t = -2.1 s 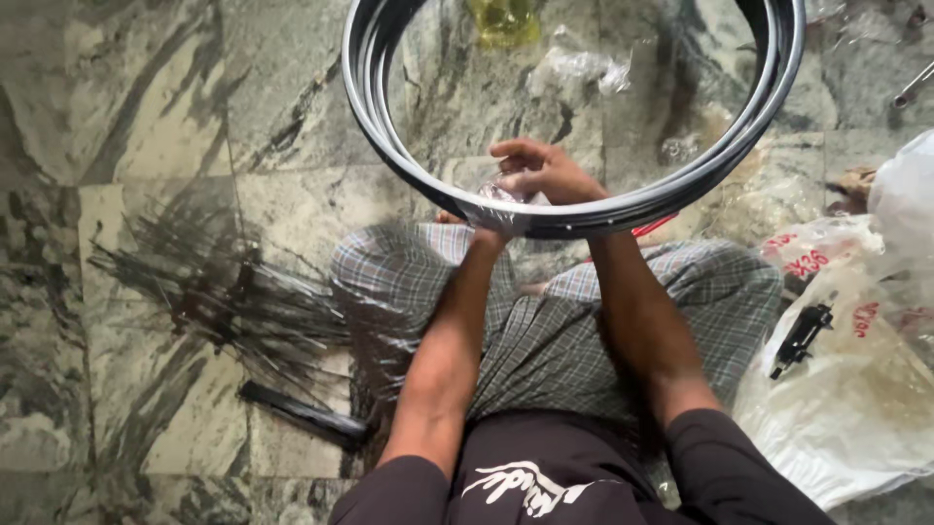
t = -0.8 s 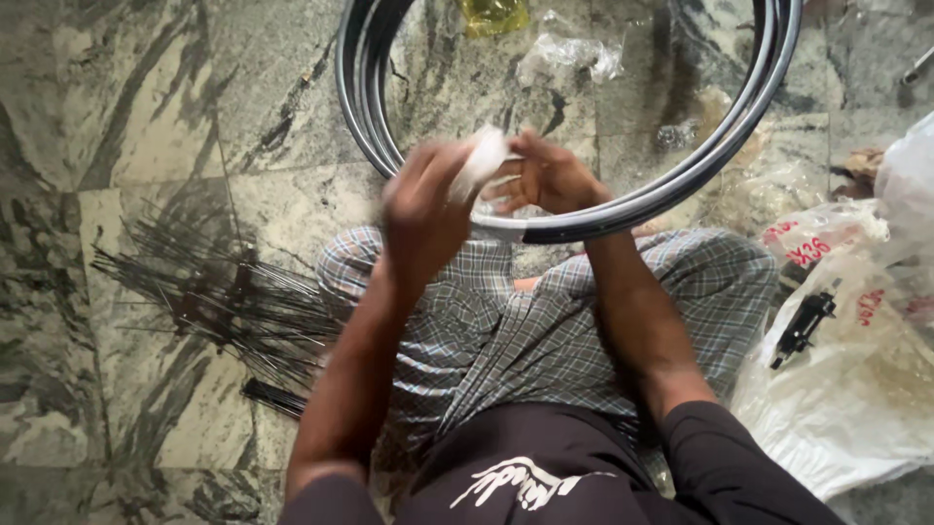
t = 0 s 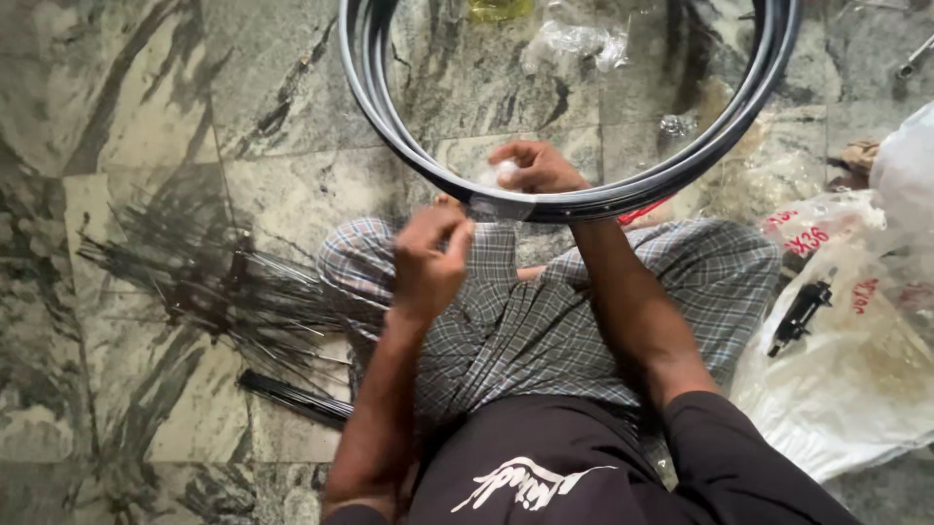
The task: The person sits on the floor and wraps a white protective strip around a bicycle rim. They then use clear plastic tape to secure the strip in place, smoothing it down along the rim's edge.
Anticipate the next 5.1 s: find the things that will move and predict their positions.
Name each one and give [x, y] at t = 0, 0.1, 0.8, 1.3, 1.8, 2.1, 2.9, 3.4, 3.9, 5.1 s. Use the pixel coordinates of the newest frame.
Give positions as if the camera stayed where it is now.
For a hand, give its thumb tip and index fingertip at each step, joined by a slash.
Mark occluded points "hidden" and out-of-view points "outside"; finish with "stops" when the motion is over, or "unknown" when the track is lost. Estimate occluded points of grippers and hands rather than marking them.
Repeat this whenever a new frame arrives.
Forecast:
bundle of black bicycle rims: [566, 80] [576, 81] [581, 86] [568, 82] [569, 73] [567, 79] [511, 87] [460, 68] [469, 51] [445, 47]
small wad of clear plastic wrap: [505, 175] [510, 173] [528, 147] [488, 197] [501, 183] [523, 182] [543, 265] [522, 258] [705, 191] [680, 127]
crumpled clear plastic film: [575, 45] [575, 45] [575, 45] [575, 45] [575, 45] [575, 45] [575, 45] [575, 45] [575, 45] [674, 59]
left hand: [477, 227]/[465, 209] [473, 188]/[464, 176] [527, 156]/[529, 120] [489, 240]/[486, 219] [548, 257]/[530, 220] [627, 217]/[612, 209] [544, 221]/[514, 215] [523, 208]/[504, 188] [614, 153]/[609, 132] [542, 201]/[551, 175]
right hand: [504, 183]/[495, 170] [508, 175]/[503, 162] [559, 126]/[525, 128] [507, 162]/[483, 171] [496, 194]/[488, 192] [505, 184]/[507, 184] [533, 212]/[532, 218] [502, 225]/[515, 223] [706, 186]/[710, 185] [737, 102]/[733, 82]

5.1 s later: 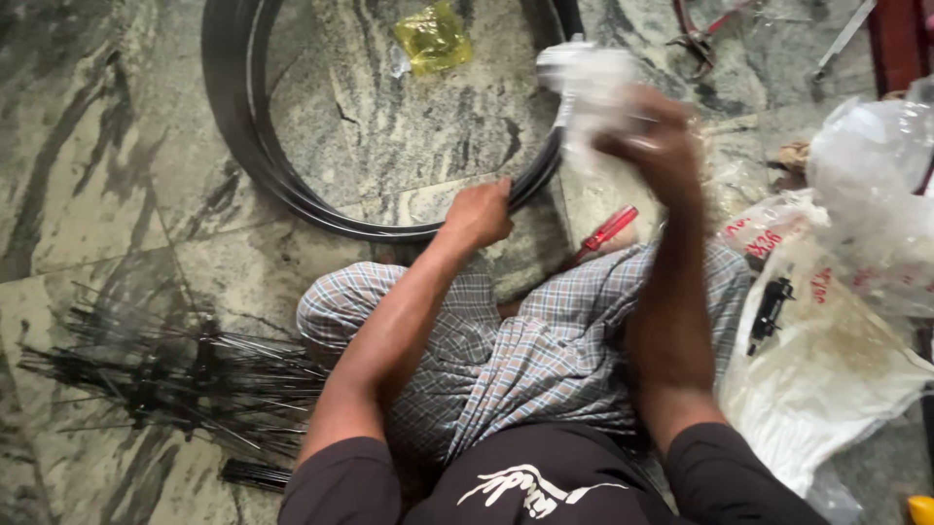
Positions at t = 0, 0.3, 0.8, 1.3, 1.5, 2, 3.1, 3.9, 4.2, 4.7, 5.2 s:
bundle of black bicycle rims: [391, 95] [391, 100] [389, 113] [379, 133] [370, 144] [350, 138] stops
small wad of clear plastic wrap: [606, 131] [866, 153] hidden hidden hidden hidden hidden hidden hidden hidden hidden
crumpled clear plastic film: [587, 76] [892, 135] hidden hidden hidden hidden hidden hidden hidden hidden hidden
whitish plastic wrapping strip: hidden [570, 87] [560, 133] [535, 157] [513, 190] [511, 186] [522, 161] [509, 194] [494, 169] [508, 170] [516, 184]
left hand: [502, 216]/[505, 192] [495, 211]/[501, 200] [454, 244]/[461, 237] [405, 262]/[409, 250] [392, 285]/[390, 273] [503, 164]/[498, 171] [526, 181]/[523, 183] [505, 210]/[511, 208] [459, 143]/[463, 142] [489, 161]/[500, 154] [480, 174]/[493, 160]
right hand: [646, 103]/[640, 88] [839, 164]/[827, 125] [588, 143]/[550, 160] [556, 181]/[525, 185] [544, 194]/[497, 206] [551, 178]/[529, 198] [530, 195]/[528, 170] [502, 232]/[489, 241] [538, 211]/[536, 203] [544, 206]/[555, 172] [561, 231]/[562, 231]

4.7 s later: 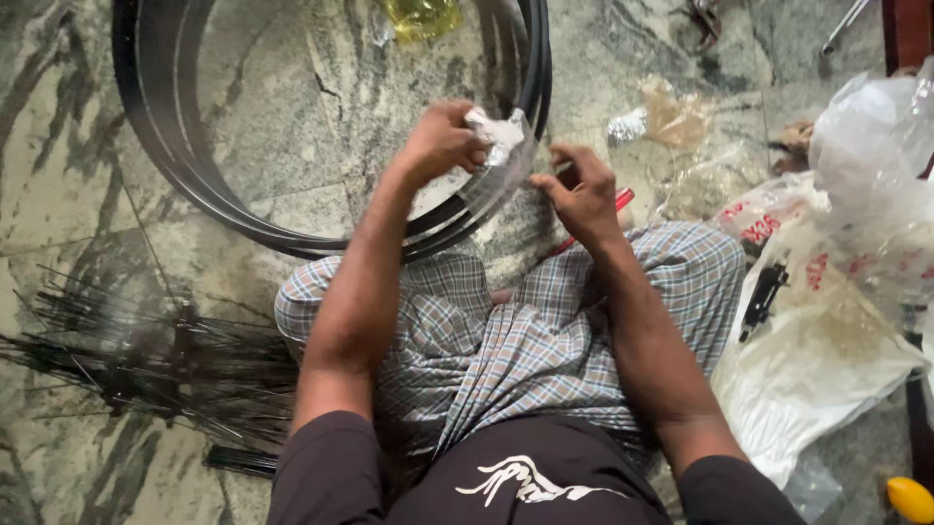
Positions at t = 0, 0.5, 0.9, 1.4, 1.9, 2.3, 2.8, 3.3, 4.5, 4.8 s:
whitish plastic wrapping strip: [496, 140] [505, 155] [498, 161] [520, 153] [511, 158] [506, 160] [501, 160] [499, 93] [498, 152] [495, 152]
left hand: [477, 130]/[488, 122] [467, 144]/[482, 129] [485, 179]/[491, 176] [477, 158]/[490, 142] [477, 155]/[488, 140] [479, 157]/[491, 144] [489, 163]/[498, 145] [470, 80]/[477, 74] [452, 132]/[452, 130] [450, 141]/[451, 132]
right hand: [534, 180]/[546, 143] [551, 206]/[552, 206] [495, 212]/[480, 196] [582, 148]/[578, 140] [549, 176]/[546, 174] [548, 185]/[551, 185] [523, 191]/[505, 164] [576, 140]/[607, 98] [565, 163]/[570, 151] [525, 184]/[535, 154]

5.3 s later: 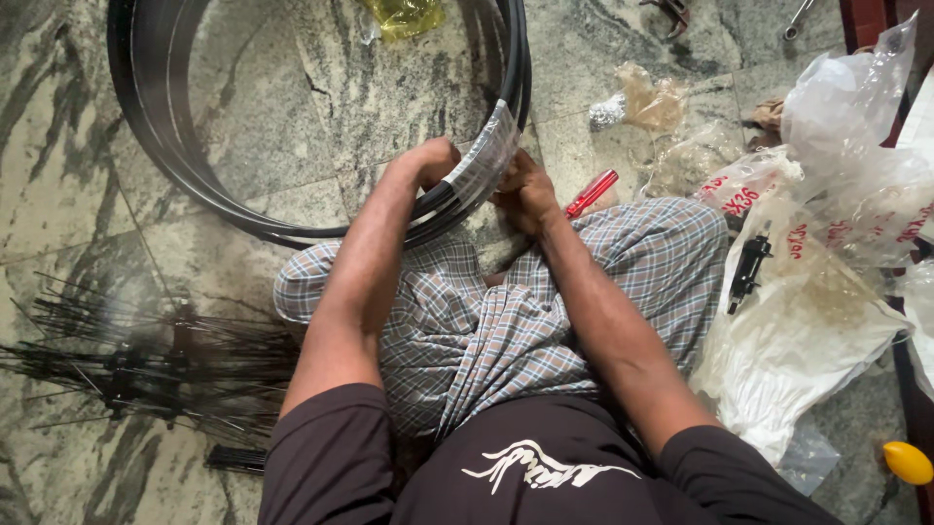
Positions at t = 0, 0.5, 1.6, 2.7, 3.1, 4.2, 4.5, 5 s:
whitish plastic wrapping strip: [483, 156] [482, 155] [420, 64] [472, 154] [522, 129] [481, 155] [484, 153] [477, 157]
left hand: [456, 174]/[454, 176] [470, 158]/[465, 158] [426, 71]/[419, 67] [432, 127]/[435, 140] [510, 143]/[511, 141] [475, 171]/[477, 154] [461, 155]/[458, 154] [485, 170]/[478, 166]
right hand: [500, 184]/[499, 150] [521, 174]/[516, 186] [471, 136]/[477, 88] [491, 158]/[487, 142] [527, 143]/[513, 128] [495, 185]/[482, 171] [520, 162]/[519, 153] [505, 170]/[497, 167]

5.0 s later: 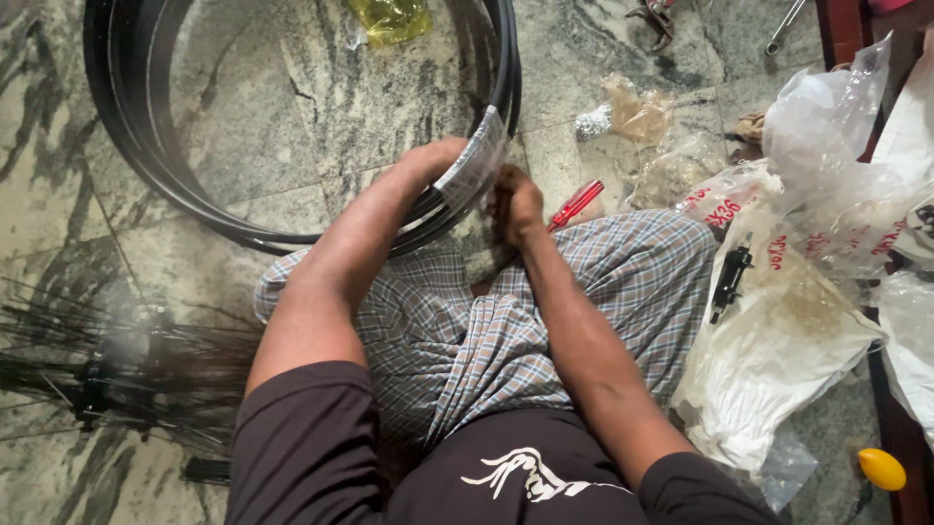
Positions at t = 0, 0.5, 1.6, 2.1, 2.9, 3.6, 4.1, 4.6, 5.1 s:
whitish plastic wrapping strip: [474, 160] [360, 73] [531, 207] [498, 195] [484, 163] [383, 66] [498, 153] [537, 196] [505, 176]
left hand: [482, 173]/[476, 169] [351, 68]/[358, 68] [529, 222]/[522, 192] [519, 223]/[522, 218] [472, 176]/[478, 161] [374, 85]/[394, 85] [489, 133]/[489, 129] [538, 211]/[524, 202] [538, 218]/[529, 187]
right hand: [503, 174]/[494, 170] [536, 154]/[542, 143] [539, 202]/[532, 185] [503, 205]/[500, 195] [493, 189]/[483, 185] [529, 168]/[533, 151] [505, 203]/[528, 141] [541, 174]/[545, 164] [530, 198]/[526, 195]

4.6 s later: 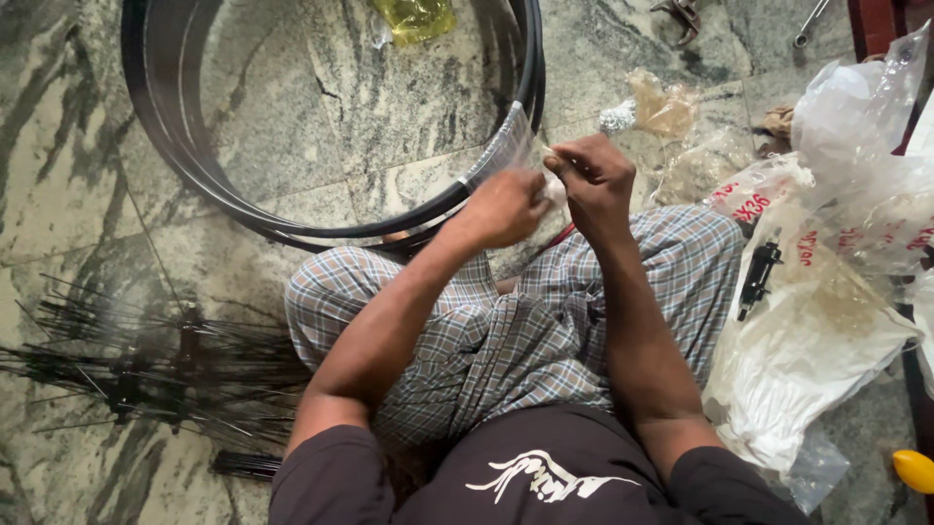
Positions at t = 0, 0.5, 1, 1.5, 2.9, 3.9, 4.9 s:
whitish plastic wrapping strip: [546, 182] [513, 165] [492, 152] [494, 150] [489, 150] [493, 146] [518, 155]
left hand: [547, 198]/[533, 190] [547, 206]/[538, 175] [446, 161]/[462, 151] [462, 148]/[464, 153] [443, 151]/[449, 131] [476, 169]/[478, 167] [524, 161]/[530, 123]
right hand: [550, 159]/[554, 149] [538, 187]/[534, 184] [495, 202]/[496, 189] [513, 180]/[501, 162] [530, 202]/[534, 196] [517, 190]/[523, 192] [512, 179]/[522, 151]

